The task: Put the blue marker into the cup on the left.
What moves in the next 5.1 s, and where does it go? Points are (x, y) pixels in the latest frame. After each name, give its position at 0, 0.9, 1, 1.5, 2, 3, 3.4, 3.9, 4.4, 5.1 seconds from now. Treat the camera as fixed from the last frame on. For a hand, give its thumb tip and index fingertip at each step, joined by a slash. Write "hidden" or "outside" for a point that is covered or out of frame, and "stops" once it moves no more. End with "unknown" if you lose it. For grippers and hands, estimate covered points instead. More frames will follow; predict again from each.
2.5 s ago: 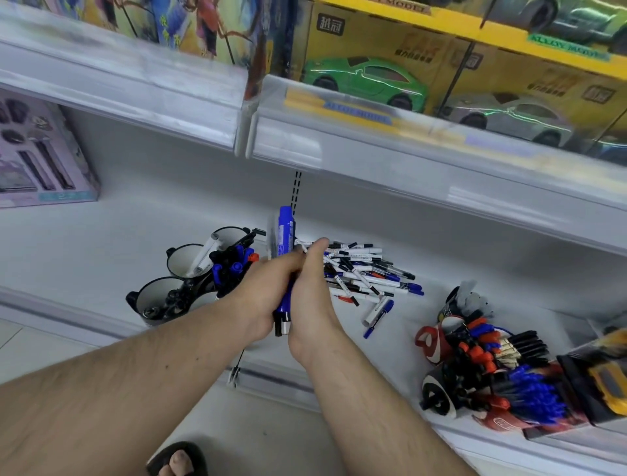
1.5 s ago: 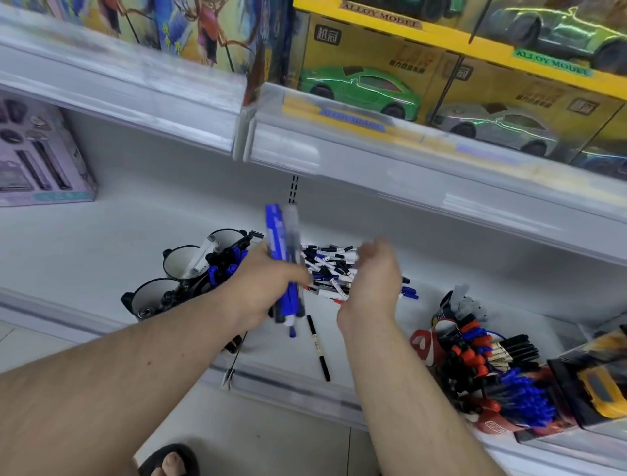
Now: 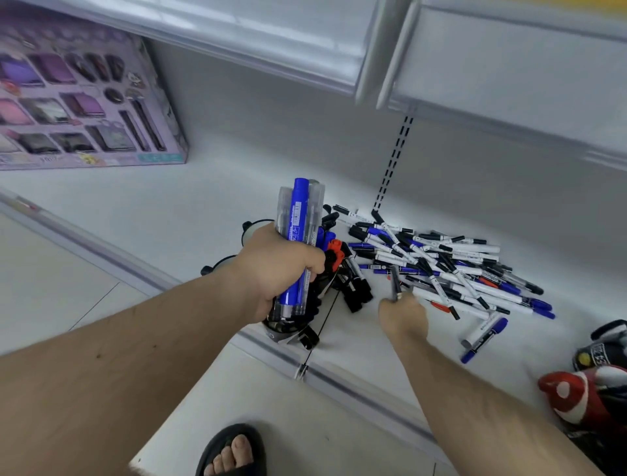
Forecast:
thick blue marker: (295, 242) (354, 266) (364, 264) (468, 317) (584, 426) (591, 409) outside outside outside (570, 378)
bunch of assorted pens: (302, 253) (350, 278) (363, 276) (483, 342) (593, 450) (618, 445) outside outside outside (551, 383)
clear pen with purple tip: (395, 285) (421, 309) (436, 327) (571, 448) outside outside outside outside outside outside
black pen with cream label: hidden hidden hidden (608, 469) outside outside outside outside outside hidden
left hand: (317, 274)/(314, 262) (375, 298)/(375, 295) (394, 295)/(394, 293) (530, 371)/(535, 363) outside outside outside outside outside (606, 437)/(597, 381)
right hand: (389, 304)/(395, 302) (398, 289)/(393, 295) (407, 299)/(401, 310) (509, 400)/(507, 423) outside/(565, 358) outside outside outside outside/(614, 342) outside

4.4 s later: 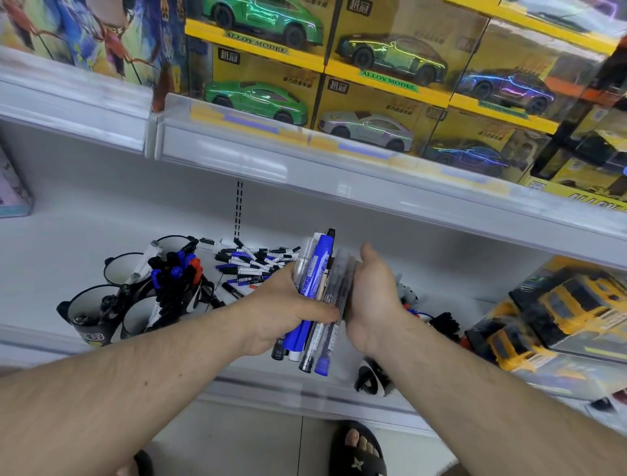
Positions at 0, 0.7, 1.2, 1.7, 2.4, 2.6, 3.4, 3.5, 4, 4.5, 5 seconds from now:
thick blue marker: (310, 292) (305, 288) (351, 285) (359, 284) (349, 286) (352, 288) (346, 294) (343, 294) (343, 296) (341, 296) (331, 289)
bunch of assorted pens: (315, 302) (298, 293) (344, 291) (352, 290) (342, 292) (345, 294) (340, 299) (338, 299) (338, 301) (336, 301) (327, 296)
clear pen with purple tip: (336, 316) (375, 299) (441, 282) (421, 287) hidden hidden hidden hidden hidden hidden hidden
black pen with cream label: (321, 285) hidden hidden hidden hidden hidden (353, 292) (353, 293) (351, 294) (349, 293) (339, 288)
left hand: (333, 320)/(337, 289) (323, 311)/(316, 286) (368, 307)/(356, 290) (372, 303)/(366, 289) (360, 307)/(356, 292) (364, 308)/(360, 292) (357, 314)/(351, 299) (353, 314)/(350, 298) (354, 315)/(349, 298) (352, 316)/(348, 299) (344, 311)/(347, 294)
right hand: (358, 243)/(310, 261) (405, 269)/(402, 272) (467, 259)/(463, 265) (446, 272)/(444, 282) (388, 288)/(408, 279) (390, 286)/(415, 276) (415, 286)/(406, 280) (415, 281)/(417, 281) (406, 288)/(396, 277) (404, 278)/(410, 272) (402, 252)/(405, 257)

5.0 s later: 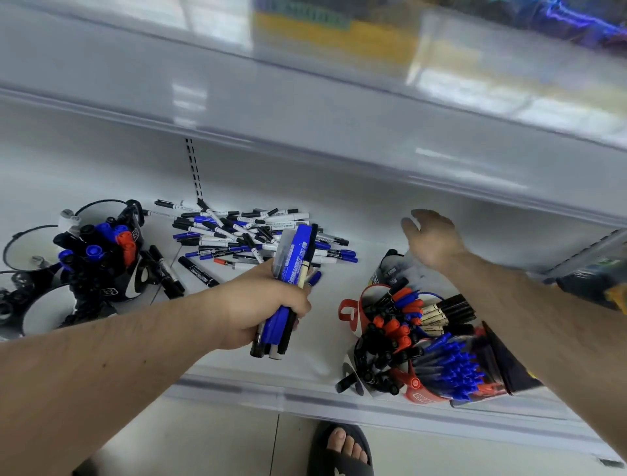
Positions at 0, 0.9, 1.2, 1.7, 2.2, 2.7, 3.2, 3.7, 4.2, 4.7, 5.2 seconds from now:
thick blue marker: (290, 281) (249, 298) (326, 287) (283, 301) (478, 250) (451, 212) (405, 243) (387, 251) (234, 292) (91, 239) (77, 208)
bunch of assorted pens: (284, 292) (187, 332) (176, 310) (191, 375) (218, 310) (309, 291) (301, 296) (293, 297) (186, 284) outside outside
thick white marker: hidden (189, 339) (174, 310) (188, 387) (216, 310) (304, 290) (297, 296) (285, 296) (182, 283) outside outside
black pen with cream label: (302, 279) (212, 330) (194, 302) (215, 373) (231, 310) (319, 290) (313, 293) (305, 290) (202, 270) outside hidden
clear pen with black tip: hidden (170, 332) (148, 318) (179, 365) (393, 230) (417, 245) hidden hidden hidden hidden hidden
left hand: (308, 313)/(315, 286) (249, 324)/(246, 325) (221, 317)/(226, 294) (212, 397)/(237, 358) (248, 317)/(255, 304) (329, 298)/(343, 283) (318, 306)/(336, 288) (312, 305)/(328, 287) (222, 283)/(216, 273) (26, 261)/(35, 247) outside
right hand: (404, 218)/(408, 222) (261, 282)/(245, 296) (315, 250)/(304, 247) (239, 277)/(243, 281) (447, 214)/(450, 219) (452, 216)/(453, 234) (409, 249)/(410, 243) (388, 257)/(398, 259) (217, 306)/(233, 304) (114, 201)/(122, 217) (89, 177)/(92, 158)

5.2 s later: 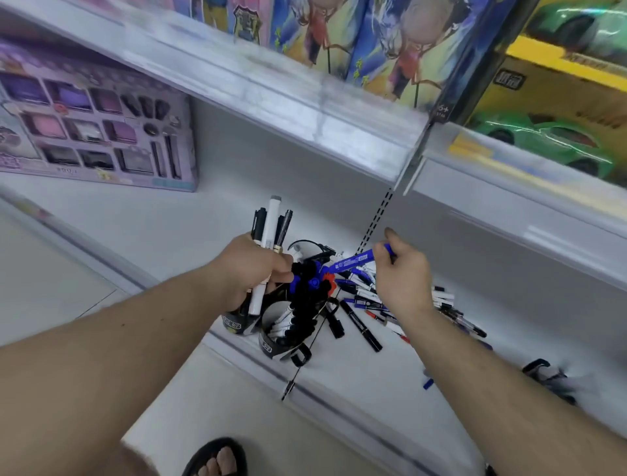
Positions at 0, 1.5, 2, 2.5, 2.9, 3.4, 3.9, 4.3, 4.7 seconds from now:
bunch of assorted pens: (266, 252) (278, 273) (329, 317) (266, 239) (220, 242) (249, 246) (318, 281) (378, 310) (497, 352)
thick white marker: (265, 255) (277, 272) (337, 318) (370, 249) (283, 251) hidden hidden hidden hidden
black pen with cream label: hidden (288, 272) (280, 259) (271, 245) (229, 247) (260, 253) (332, 295) (451, 311) (579, 373)
left hand: (289, 268)/(287, 256) (302, 288)/(301, 279) (381, 322)/(354, 326) (283, 209)/(291, 227) (234, 219)/(243, 220) (267, 234)/(278, 235) (344, 269)/(355, 274) (420, 308)/(414, 306) (532, 374)/(529, 357)
right hand: (380, 244)/(376, 230) (308, 253)/(306, 249) (387, 264)/(382, 273) (424, 253)/(424, 244) (307, 239)/(303, 229) (290, 255)/(281, 256) (357, 236)/(357, 244) (526, 296)/(519, 294) outside

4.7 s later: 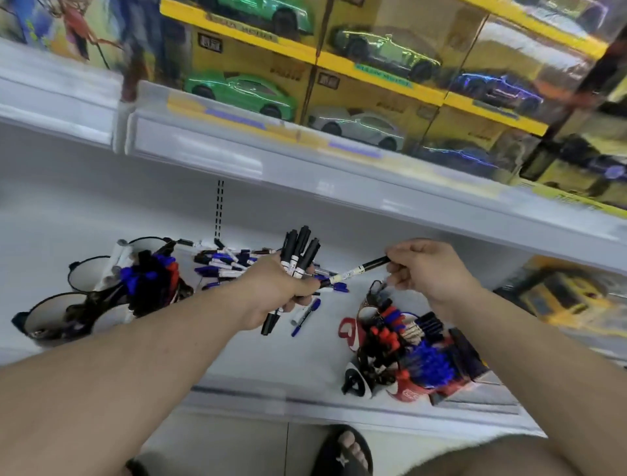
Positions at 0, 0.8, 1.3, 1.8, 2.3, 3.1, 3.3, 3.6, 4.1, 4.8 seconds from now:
bunch of assorted pens: (289, 278) (363, 287) (351, 291) (352, 303) (344, 302) (230, 275) (162, 291) (126, 306) (113, 330) hidden
black pen with cream label: (348, 274) (390, 284) (401, 294) (419, 317) hidden hidden hidden hidden hidden hidden
black-capped thin marker: hidden hidden hidden hidden hidden (135, 266) (78, 245) (58, 263) (49, 285) (121, 282)
left hand: (315, 286)/(311, 274) (394, 291)/(386, 282) (379, 295)/(372, 298) (369, 300)/(372, 305) (362, 299)/(371, 301) (169, 276)/(148, 292) (104, 236)/(98, 263) (79, 244)/(90, 249) (84, 264)/(89, 267) (96, 285)/(104, 252)
right hand: (387, 253)/(387, 257) (397, 320)/(393, 312) (428, 269)/(425, 279) (436, 308)/(432, 319) (394, 274)/(393, 284) (266, 247)/(256, 237) (190, 259)/(181, 250) (141, 278)/(144, 284) (127, 310)/(136, 317) (153, 270)/(143, 272)

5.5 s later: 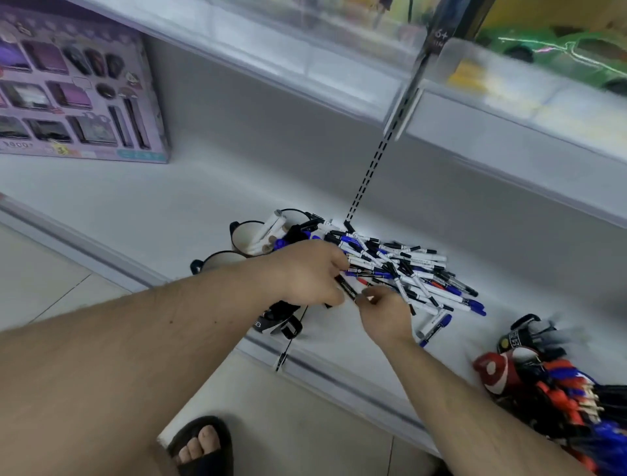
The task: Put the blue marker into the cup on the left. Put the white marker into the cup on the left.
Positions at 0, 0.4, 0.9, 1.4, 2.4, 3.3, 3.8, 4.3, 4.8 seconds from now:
thick white marker: (431, 324) (431, 333) (430, 344) (385, 298) (306, 257) (328, 269) (354, 269) (401, 267) (405, 278)
thin blue-capped pen: (435, 331) (434, 333) (440, 372) (391, 355) (300, 294) (307, 307) (341, 305) (424, 301) (429, 324)
bunch of thick black markers: hidden hidden hidden hidden (328, 278) (383, 329) (445, 316) (606, 388) (524, 389)
left hand: (340, 294)/(349, 271) (388, 305)/(390, 283) (391, 322)/(389, 321) (422, 298)/(394, 324) (325, 261)/(324, 265) (343, 277)/(336, 282) (389, 271)/(376, 279) (441, 258)/(445, 282) (477, 282)/(452, 299)
right hand: (363, 296)/(360, 294) (433, 324)/(437, 337) (430, 372)/(429, 378) (369, 335)/(370, 335) (325, 296)/(342, 283) (373, 341)/(383, 338) (411, 326)/(415, 329) (487, 363)/(487, 368) (454, 380)/(471, 377)

